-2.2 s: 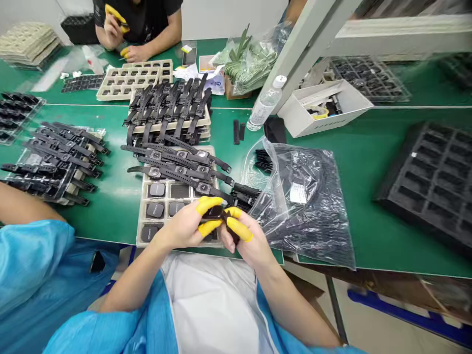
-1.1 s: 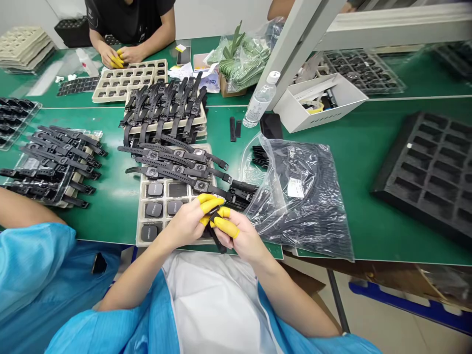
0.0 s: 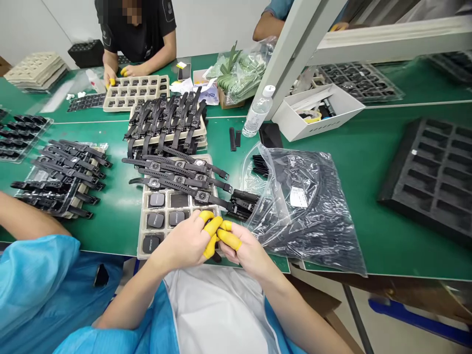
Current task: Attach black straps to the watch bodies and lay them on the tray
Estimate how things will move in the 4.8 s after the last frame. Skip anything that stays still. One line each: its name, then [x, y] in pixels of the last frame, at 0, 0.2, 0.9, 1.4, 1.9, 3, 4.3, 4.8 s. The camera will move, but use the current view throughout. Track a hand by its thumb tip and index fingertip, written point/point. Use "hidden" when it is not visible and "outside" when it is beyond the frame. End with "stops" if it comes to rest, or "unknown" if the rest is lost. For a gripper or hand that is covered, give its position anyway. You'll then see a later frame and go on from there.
black smartwatch body: [215, 230] [215, 233] [214, 241] [208, 250] [175, 204] [179, 199] stops
black smartwatch body: [156, 200] [156, 200] [156, 200] [156, 200] hidden hidden [215, 218] [214, 221]
left hand: [211, 239]/[223, 221] [212, 241]/[225, 222] [210, 252]/[226, 227] [210, 260]/[215, 235] [151, 200]/[160, 201] [152, 203]/[150, 206] [207, 223]/[223, 210] [207, 225]/[224, 212]
right hand: [217, 230]/[220, 240] [220, 229]/[219, 239] [221, 234]/[218, 244] [214, 249]/[210, 256] [204, 213]/[200, 209] [256, 175]/[255, 176] [222, 226]/[223, 234] [219, 229]/[220, 237]

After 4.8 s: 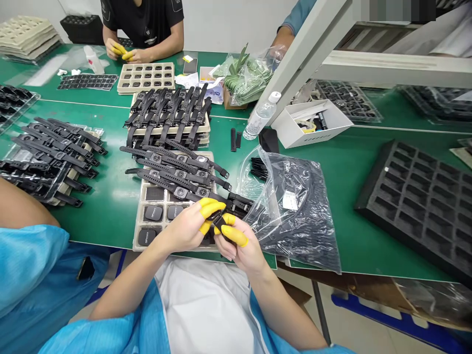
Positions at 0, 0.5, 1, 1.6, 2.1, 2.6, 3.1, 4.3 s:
black smartwatch body: [215, 216] [216, 215] [217, 216] [159, 186] [216, 217] [214, 215] [218, 219] [156, 193]
black perforated watch strap: [225, 229] [226, 229] [225, 227] [191, 207] [214, 245] [214, 246] [216, 244] [177, 200]
left hand: [208, 220]/[227, 208] [207, 218]/[227, 206] [210, 222]/[226, 209] [165, 185]/[161, 184] [204, 219]/[227, 208] [205, 220]/[226, 206] [212, 226]/[227, 209] [134, 181]/[132, 180]
right hand: [222, 224]/[221, 232] [223, 222]/[223, 230] [222, 219]/[223, 229] [221, 227]/[225, 234] [216, 222]/[216, 231] [217, 219]/[217, 227] [220, 217]/[222, 228] [190, 197]/[192, 192]

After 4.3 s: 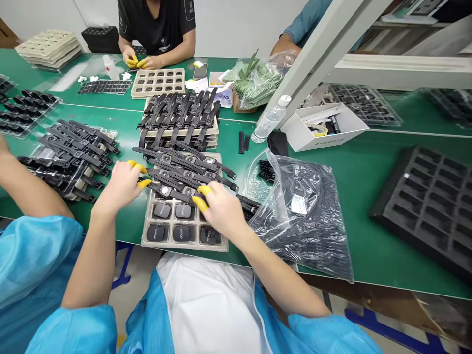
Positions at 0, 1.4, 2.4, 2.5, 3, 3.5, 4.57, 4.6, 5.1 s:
black smartwatch body: hidden [231, 219] [226, 213] [224, 214] [224, 213] [231, 214] [214, 214] stops
left hand: [146, 179]/[144, 178] [218, 222]/[240, 212] [225, 222]/[232, 209] [227, 219]/[227, 214] [220, 217]/[233, 207] [220, 222]/[238, 206] [187, 200]/[192, 204] [187, 200]/[192, 204] [177, 221]/[179, 219]
right hand: [198, 196]/[200, 191] [231, 228]/[226, 234] [237, 219]/[233, 226] [236, 219]/[230, 227] [229, 223]/[229, 230] [232, 218]/[234, 228] [237, 222]/[231, 220] [236, 222]/[231, 220] [245, 196]/[243, 195]

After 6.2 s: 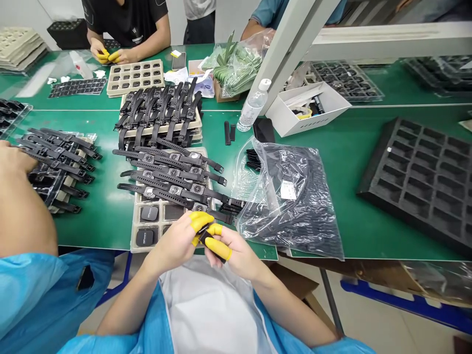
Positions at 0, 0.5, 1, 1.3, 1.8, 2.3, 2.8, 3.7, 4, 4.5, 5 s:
black smartwatch body: [202, 232] [204, 229] [203, 231] [201, 234] [201, 233] [200, 233] [128, 212] [203, 240] [204, 242] [173, 228] [174, 212]
black perforated watch strap: [215, 249] [220, 246] [220, 250] [217, 250] [219, 252] [218, 252] [166, 233] [205, 260] [202, 249] [199, 234] [193, 216]
left hand: [196, 232]/[215, 223] [200, 238]/[215, 217] [199, 240]/[214, 221] [195, 242]/[214, 224] [197, 243]/[213, 221] [197, 242]/[208, 220] [138, 213]/[140, 207] [198, 247]/[213, 225] [198, 248]/[211, 230] [155, 226]/[170, 216] [152, 206]/[159, 207]
right hand: [206, 237]/[205, 242] [211, 229]/[208, 235] [208, 233]/[207, 240] [206, 237]/[204, 241] [209, 233]/[207, 240] [209, 234]/[205, 238] [205, 245]/[208, 250] [206, 239]/[206, 243] [203, 240]/[201, 245] [201, 240]/[202, 241] [199, 218]/[198, 217]

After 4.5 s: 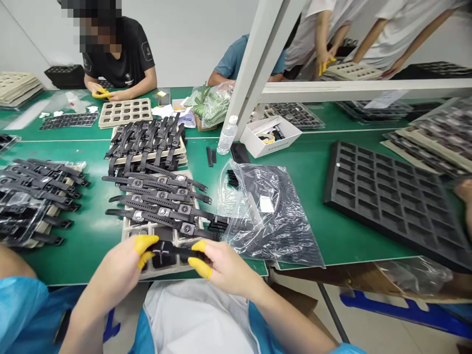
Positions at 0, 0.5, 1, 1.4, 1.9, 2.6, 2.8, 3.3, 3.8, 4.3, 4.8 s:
black smartwatch body: [163, 250] [165, 234] stops
black smartwatch body: hidden hidden hidden hidden hidden [180, 252] [186, 259] [187, 262] [189, 266] [191, 265] [183, 266]
black perforated watch strap: [188, 254] [182, 237] stops
black perforated watch strap: hidden hidden hidden hidden [236, 213] [197, 274] [203, 303] [200, 282] [206, 289] [207, 283] [206, 282]
left hand: [145, 250]/[160, 238] [143, 230]/[149, 230] [133, 250]/[131, 256] [129, 246]/[130, 254] [137, 241]/[135, 246] [182, 258]/[184, 251] [185, 268]/[185, 257] [185, 268]/[195, 252] [186, 273]/[200, 254] [188, 277]/[199, 249] [184, 277]/[190, 251]
right hand: [190, 260]/[192, 262] [188, 239]/[187, 238] [226, 218]/[224, 218] [231, 220]/[230, 218] [246, 207]/[244, 208] [211, 266]/[205, 282] [189, 269]/[195, 260] [194, 274]/[193, 278] [195, 274]/[194, 282] [196, 266]/[197, 276] [196, 270]/[192, 273]

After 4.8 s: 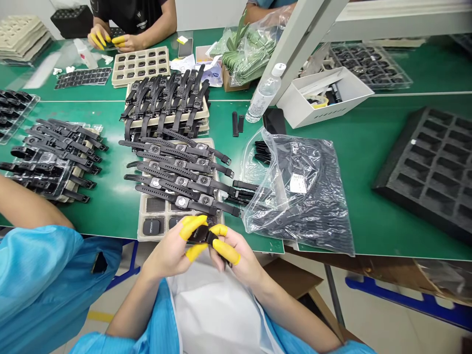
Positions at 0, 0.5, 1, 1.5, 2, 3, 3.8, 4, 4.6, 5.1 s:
black smartwatch body: [199, 234] [157, 217] [177, 229] [201, 238] [202, 240] [154, 203] stops
black smartwatch body: [174, 222] [174, 222] [174, 222] [174, 222] [174, 222] [174, 222] hidden hidden [207, 224] [202, 238]
black perforated watch strap: [221, 251] [183, 231] [195, 255] [196, 252] [188, 236] [175, 210] stops
black watch straps: hidden hidden hidden hidden hidden hidden [253, 175] [268, 185] [231, 231] [228, 238]
left hand: [200, 244]/[208, 221] [163, 219]/[154, 213] [181, 229]/[186, 212] [189, 241]/[209, 224] [198, 250]/[209, 233] [133, 196]/[133, 196] [199, 231]/[197, 234] [201, 231]/[195, 236] [203, 231]/[209, 226] [201, 244]/[209, 235]
right hand: [213, 240]/[208, 242] [202, 249]/[204, 250] [205, 241]/[204, 245] [205, 246]/[205, 252] [202, 246]/[203, 249] [193, 198]/[195, 196] [251, 178]/[252, 176] [261, 189]/[262, 186] [222, 235]/[215, 229] [221, 236]/[215, 239]

